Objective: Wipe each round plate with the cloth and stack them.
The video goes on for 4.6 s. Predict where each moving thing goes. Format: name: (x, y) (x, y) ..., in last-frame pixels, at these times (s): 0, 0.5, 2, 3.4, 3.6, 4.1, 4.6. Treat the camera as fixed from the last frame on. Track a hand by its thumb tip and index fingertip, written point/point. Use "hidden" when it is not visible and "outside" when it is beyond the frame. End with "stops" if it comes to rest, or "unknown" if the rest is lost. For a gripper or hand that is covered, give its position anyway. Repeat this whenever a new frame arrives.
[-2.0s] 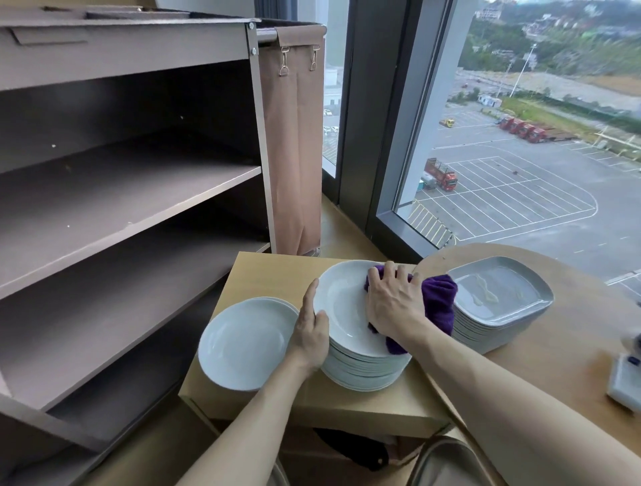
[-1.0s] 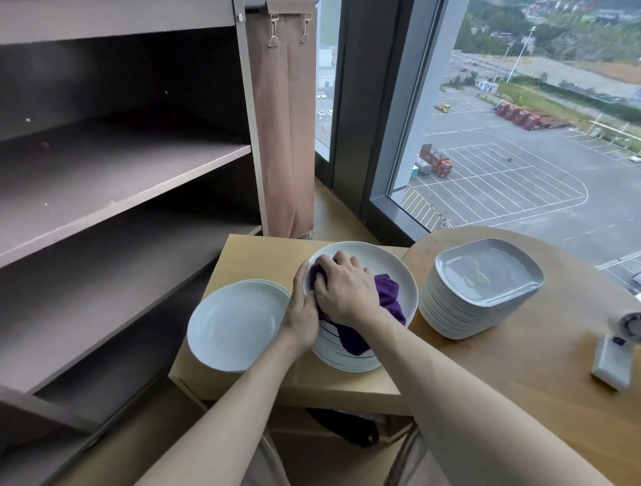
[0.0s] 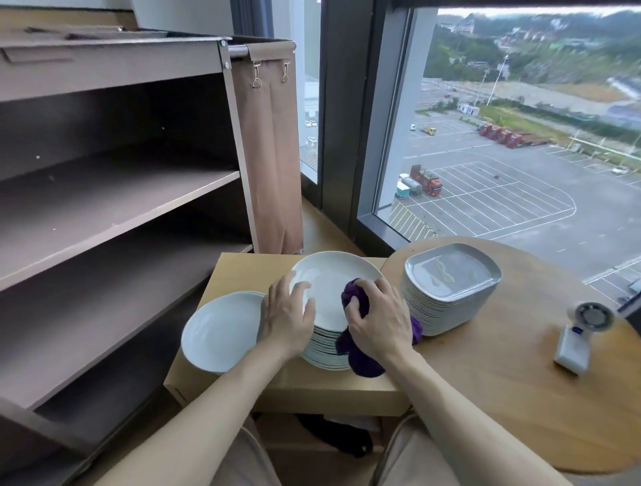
purple cloth: (367, 331) (371, 346) (379, 389) (385, 382) (392, 358) (383, 333) (393, 330)
round white plate: (337, 291) (338, 291) (300, 291) (238, 324) stops
left hand: (311, 296)/(308, 284) (326, 326)/(328, 327) (273, 323)/(266, 314) (247, 357)/(232, 366) (252, 355)/(237, 351) (335, 333)/(322, 319) (331, 332)/(323, 321)
right hand: (354, 296)/(353, 290) (367, 312)/(364, 302) (376, 358)/(367, 344) (387, 351)/(377, 337) (398, 326)/(391, 313) (382, 299)/(377, 288) (347, 306)/(348, 311)

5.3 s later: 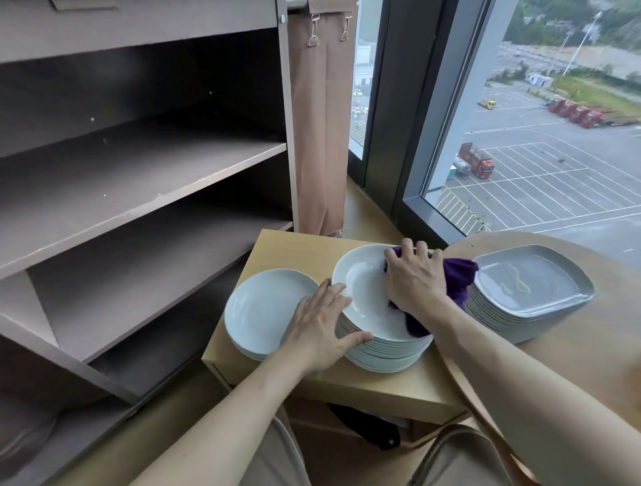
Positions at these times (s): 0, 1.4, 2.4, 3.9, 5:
purple cloth: (441, 286) (398, 292) (415, 346) (408, 322) (447, 308)
left hand: (369, 331)/(349, 298) (370, 337)/(342, 262) (369, 336)/(348, 283) (370, 338)/(341, 267) (368, 335)/(340, 272)
right hand: (391, 284)/(397, 265) (349, 265)/(355, 258) (370, 308)/(368, 312) (353, 300)/(360, 293) (398, 288)/(405, 277)

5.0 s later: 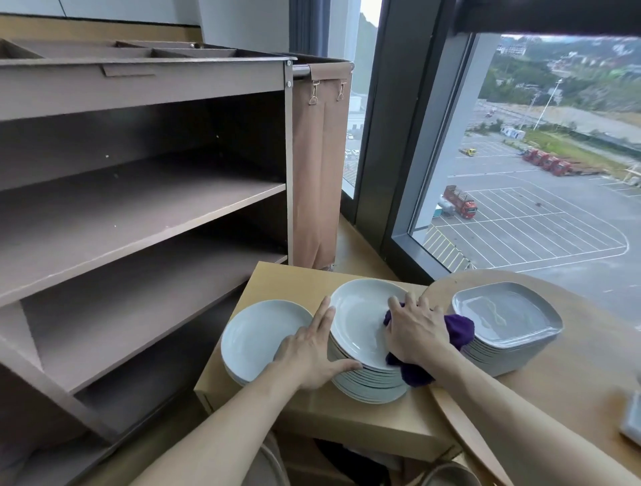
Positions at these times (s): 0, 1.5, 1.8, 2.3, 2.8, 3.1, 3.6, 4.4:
purple cloth: (433, 339) (422, 367) (413, 374) (401, 371) (432, 427) (432, 426) (427, 414) (421, 415)
round white plate: (379, 324) (379, 324) (379, 324) (379, 324) (380, 323) (380, 323) (381, 322) (347, 315)
left hand: (360, 363)/(334, 302) (362, 365)/(335, 304) (363, 364)/(335, 306) (364, 362)/(346, 338) (362, 356)/(341, 340) (361, 357)/(342, 340) (363, 356)/(342, 338) (326, 335)/(307, 319)
right hand: (387, 319)/(394, 309) (379, 334)/(391, 324) (370, 344)/(383, 333) (398, 363)/(404, 335) (427, 401)/(431, 379) (426, 404)/(421, 380) (424, 396)/(425, 371) (418, 398)/(416, 372)

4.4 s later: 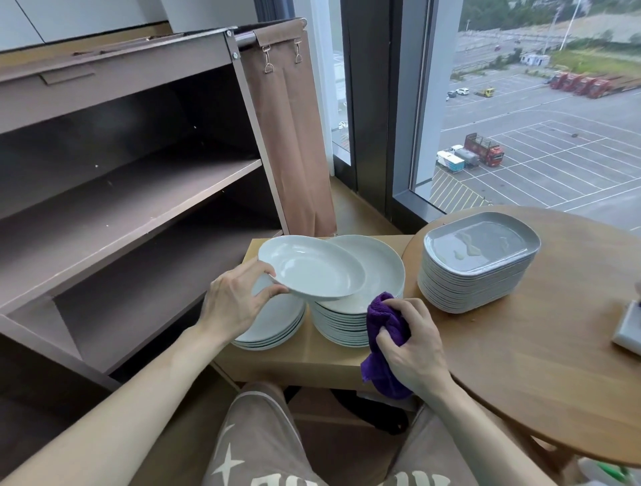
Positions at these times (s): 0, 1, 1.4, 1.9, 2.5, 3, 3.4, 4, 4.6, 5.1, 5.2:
purple cloth: (385, 345) (377, 357) (377, 366) (395, 344) (398, 290) (408, 297) (412, 308) (401, 278) (367, 316) (379, 271) (389, 269)
round white plate: (311, 267) (253, 302) stops
round white plate: (361, 273) (361, 273) (361, 273) (361, 273) (361, 273) (352, 275) (348, 273) (335, 271) stops
left hand: (285, 285)/(271, 276) (244, 325)/(228, 325) (245, 342)/(232, 339) (249, 338)/(225, 315) (337, 311)/(327, 296) (345, 311)/(326, 306) (387, 307)/(355, 306) (346, 312)/(330, 282) (342, 314)/(316, 260) (345, 313)/(323, 279) (345, 312)/(322, 285)
right hand: (381, 330)/(379, 308) (374, 343)/(370, 319) (372, 350)/(368, 325) (394, 322)/(390, 299) (389, 268)/(386, 247) (410, 271)/(407, 254) (416, 283)/(412, 266) (370, 281)/(368, 265) (333, 301)/(324, 297) (339, 270)/(341, 253) (346, 267)/(355, 256)

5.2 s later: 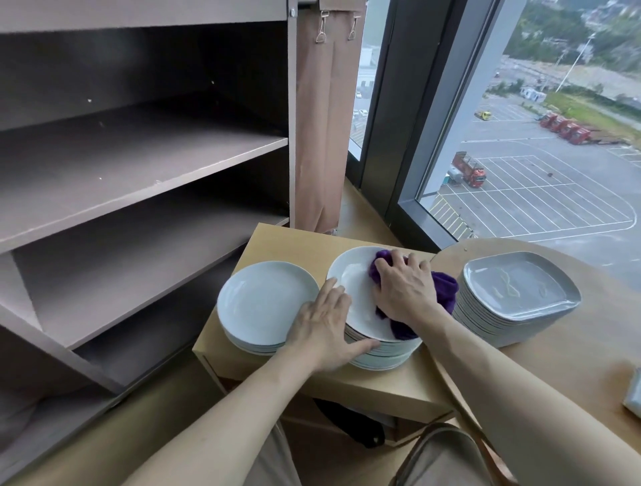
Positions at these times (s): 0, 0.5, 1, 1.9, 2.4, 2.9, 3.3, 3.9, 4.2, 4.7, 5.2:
purple cloth: (421, 293) (430, 346) (388, 333) (437, 316) (405, 346) (377, 314) (397, 290) (436, 344) (400, 339) (381, 295) (437, 298)
left hand: (377, 336)/(346, 297) (383, 341)/(358, 280) (374, 338)/(332, 262) (352, 298)/(333, 263) (344, 288)/(331, 264) (343, 286)/(332, 262) (338, 298)/(332, 262) (342, 297)/(331, 264) (350, 291)/(331, 264) (348, 305)/(334, 261) (345, 307)/(331, 265)
right hand: (374, 281)/(383, 270) (395, 322)/(394, 317) (364, 308)/(352, 307) (398, 297)/(401, 282) (376, 296)/(372, 322) (350, 271)/(337, 276) (357, 259)/(363, 260) (394, 297)/(401, 308) (359, 294)/(364, 314) (351, 258)/(354, 265) (387, 283)/(402, 280)

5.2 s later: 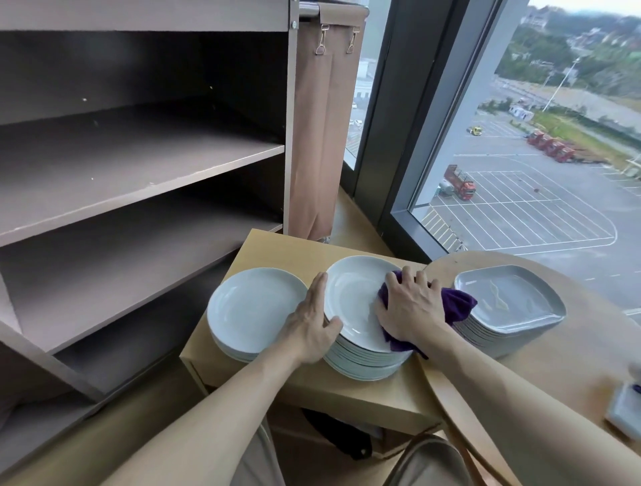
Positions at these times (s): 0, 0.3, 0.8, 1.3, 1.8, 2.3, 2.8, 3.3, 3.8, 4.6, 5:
purple cloth: (429, 309) (405, 354) (392, 352) (398, 349) (405, 352) (410, 356) (400, 368) (396, 373) (396, 377) (402, 364) (426, 365)
round white plate: (373, 303) (373, 303) (373, 303) (378, 306) (380, 305) (384, 301) (365, 300) (307, 291) (259, 302) (258, 308) (259, 308)
left hand: (338, 316)/(324, 273) (337, 318)/(323, 273) (358, 345)/(356, 339) (359, 339)/(348, 342) (357, 334)/(344, 338) (347, 328)/(342, 333) (307, 325)/(312, 332) (260, 326)/(266, 320) (238, 341)/(235, 334) (244, 362)/(248, 357) (308, 343)/(301, 303)
right hand: (380, 293)/(394, 290) (375, 325)/(389, 315) (368, 346)/(396, 314) (382, 367)/(402, 325) (389, 372)/(409, 328) (392, 376)/(413, 331) (382, 387)/(402, 339) (378, 387)/(400, 342) (382, 382)/(397, 335) (388, 360)/(396, 324) (416, 332)/(424, 311)

